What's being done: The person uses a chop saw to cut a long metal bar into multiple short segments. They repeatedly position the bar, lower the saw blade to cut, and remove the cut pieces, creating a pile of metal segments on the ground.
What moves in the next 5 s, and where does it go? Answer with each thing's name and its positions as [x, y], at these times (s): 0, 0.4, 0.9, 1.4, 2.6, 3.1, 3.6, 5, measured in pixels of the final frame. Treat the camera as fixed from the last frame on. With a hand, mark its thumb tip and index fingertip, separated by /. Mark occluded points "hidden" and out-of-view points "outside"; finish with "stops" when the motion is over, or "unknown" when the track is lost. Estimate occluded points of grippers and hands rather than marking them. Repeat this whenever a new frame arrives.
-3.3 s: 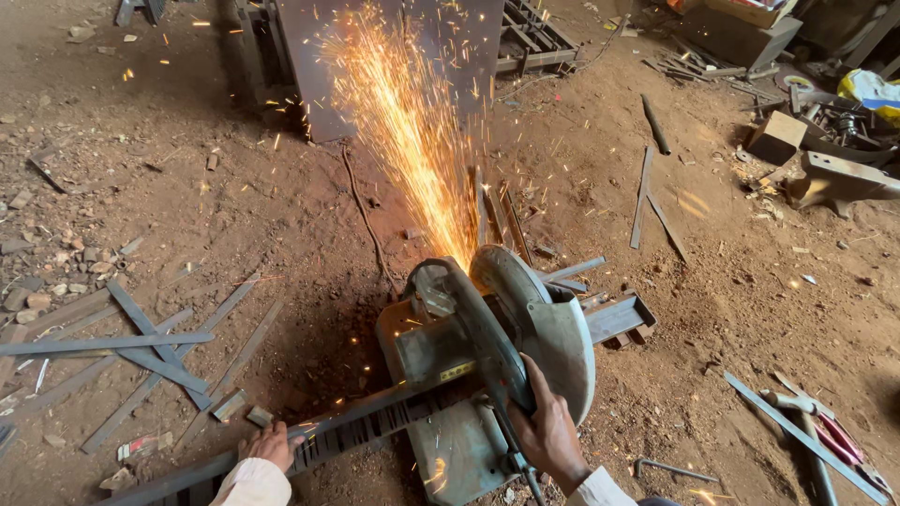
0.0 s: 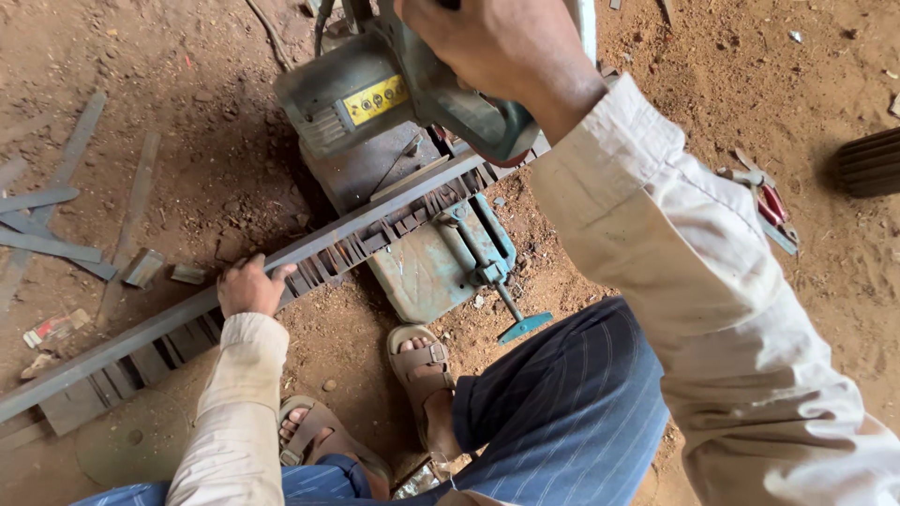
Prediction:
chop saw with pivoting cutting head: [429, 91] [446, 129] [449, 121] [445, 149] [456, 155] stops
long grey metal angle bar: [267, 264] [256, 272] [258, 265] [241, 278] [278, 257] [280, 256] [278, 255] [264, 257]
right hand: [412, 21]/[427, 11] [446, 174]/[456, 125] [461, 171]/[471, 123] [472, 204]/[486, 144] [473, 222]/[481, 159] [473, 225]/[481, 161] stops

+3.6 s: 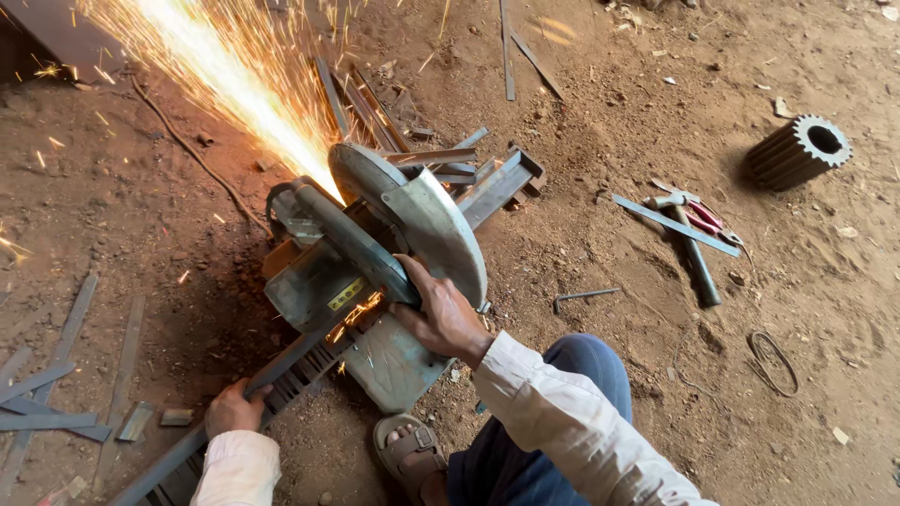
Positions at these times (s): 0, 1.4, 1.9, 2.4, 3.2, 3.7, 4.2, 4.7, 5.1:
chop saw with pivoting cutting head: [371, 259] [370, 258] [371, 257] [371, 253] [306, 184] [315, 185] [314, 187] [320, 191] [346, 222]
long grey metal angle bar: [260, 381] [246, 386] [246, 386] [247, 387] [251, 394] [252, 398] [247, 396] [247, 401] [240, 406]
left hand: [269, 381]/[253, 381] [269, 376]/[250, 373] [263, 380]/[252, 375] [265, 379]/[246, 372] [345, 319]/[302, 313] [223, 429]/[187, 429] [272, 389]/[239, 392] [319, 346]/[294, 358] [321, 342]/[294, 359]
right hand: [399, 310]/[395, 258] [404, 310]/[398, 256] [407, 308]/[400, 257] [407, 309]/[403, 254] [284, 143]/[292, 134] [301, 148]/[303, 153] [298, 154]/[301, 149] [296, 169]/[298, 132] [353, 269]/[356, 208]

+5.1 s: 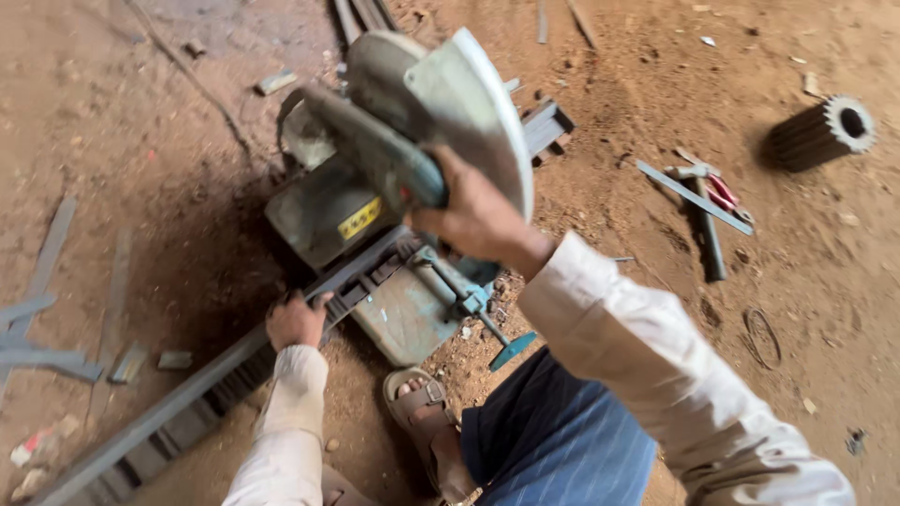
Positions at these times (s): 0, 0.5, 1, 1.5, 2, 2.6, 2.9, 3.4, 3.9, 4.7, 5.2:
chop saw with pivoting cutting head: [398, 169] [407, 196] stops
long grey metal angle bar: [246, 349] [253, 340] [236, 353] [227, 359] [236, 349] [238, 345] [238, 345] [243, 340] stops
right hand: [404, 223]/[408, 154] [434, 260]/[434, 189] [441, 261]/[442, 192] [449, 260]/[445, 193] [448, 260]/[445, 195] [447, 262]/[446, 198] stops

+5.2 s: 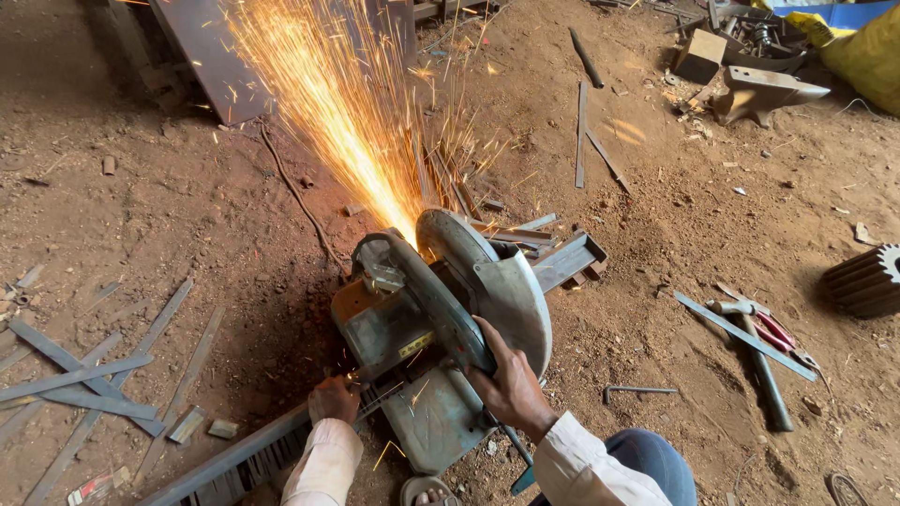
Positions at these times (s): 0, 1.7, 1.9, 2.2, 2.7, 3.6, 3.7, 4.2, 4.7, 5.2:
chop saw with pivoting cutting head: [443, 311] [417, 245] [417, 246] [417, 247] [418, 247] [422, 239] [424, 234] [419, 195] [366, 175] [374, 230]
long grey metal angle bar: [284, 426] [283, 431] [285, 435] [290, 411] [289, 423] [283, 420] [284, 410] [276, 366] [224, 362] [216, 396]
left hand: [367, 378]/[345, 385] [310, 422]/[300, 407] [372, 373]/[362, 355] [328, 412]/[296, 391] [299, 421]/[275, 413] [358, 370]/[336, 377] [358, 367]/[333, 365] [314, 352]/[291, 344] [292, 334]/[270, 323] [288, 361]/[267, 353]
right hand: [471, 370]/[475, 316] [398, 191]/[404, 199] unknown

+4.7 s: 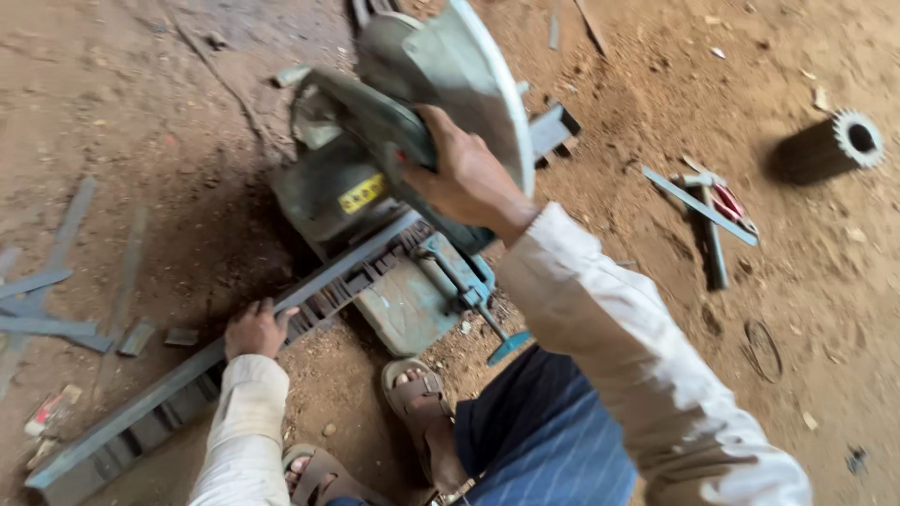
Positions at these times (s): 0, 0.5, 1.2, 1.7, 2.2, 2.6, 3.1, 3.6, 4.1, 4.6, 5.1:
chop saw with pivoting cutting head: [401, 152] [415, 220] [447, 219] [455, 217] [455, 215] [453, 217] [454, 217] [454, 219] [452, 224] [458, 224] [468, 220]
long grey metal angle bar: [232, 340] [233, 375] [247, 367] [247, 368] [242, 365] [241, 366] [244, 368] [241, 368] [240, 370] [243, 370] [269, 351]
left hand: [300, 301]/[269, 289] [302, 330]/[276, 322] [313, 326]/[286, 328] [316, 326]/[287, 323] [312, 326]/[286, 323] [312, 326]/[287, 322] [312, 327]/[293, 329] [306, 328]/[291, 322] [306, 328]/[290, 323] [312, 328]/[291, 325] [309, 330]/[298, 329]
right hand: [403, 162]/[413, 113] [441, 259]/[459, 228] [478, 271]/[490, 214] [486, 273]/[493, 219] [489, 273]/[492, 220] [489, 278]/[492, 223] [491, 279]/[494, 224] [491, 284]/[494, 228] [489, 287]/[494, 229] [495, 288]/[499, 233] [502, 287]/[508, 230]

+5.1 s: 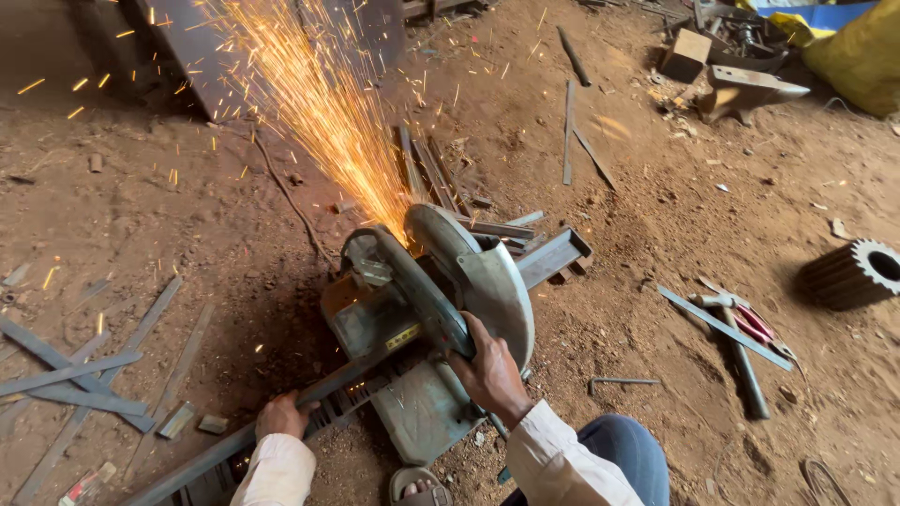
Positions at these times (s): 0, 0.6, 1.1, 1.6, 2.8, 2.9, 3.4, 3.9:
chop saw with pivoting cutting head: [427, 302] [465, 305] [463, 317] [454, 324] [413, 226] [414, 228] [445, 234] [417, 268]
long grey metal angle bar: [274, 419] [371, 370] [368, 373] [364, 377] [357, 363] [358, 366] [381, 357] [395, 347]
left hand: [310, 403]/[302, 402] [371, 366]/[354, 360] unknown
right hand: [451, 355]/[459, 312] [478, 364]/[485, 319] [477, 376]/[483, 324] [474, 386]/[484, 332] [375, 195]/[398, 173] [371, 193]/[395, 167] [387, 201]/[413, 196] [416, 261]/[429, 231]

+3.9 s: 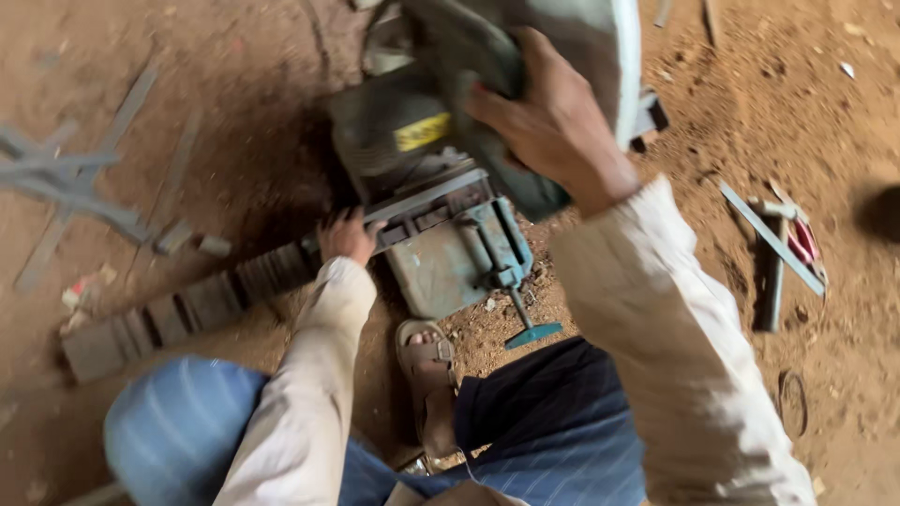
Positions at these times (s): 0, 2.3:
chop saw with pivoting cutting head: [471, 105] [396, 99]
long grey metal angle bar: [408, 205] [301, 308]
left hand: [386, 217]/[361, 203] [213, 371]/[158, 368]
right hand: [474, 93]/[503, 42] [415, 121]/[408, 18]

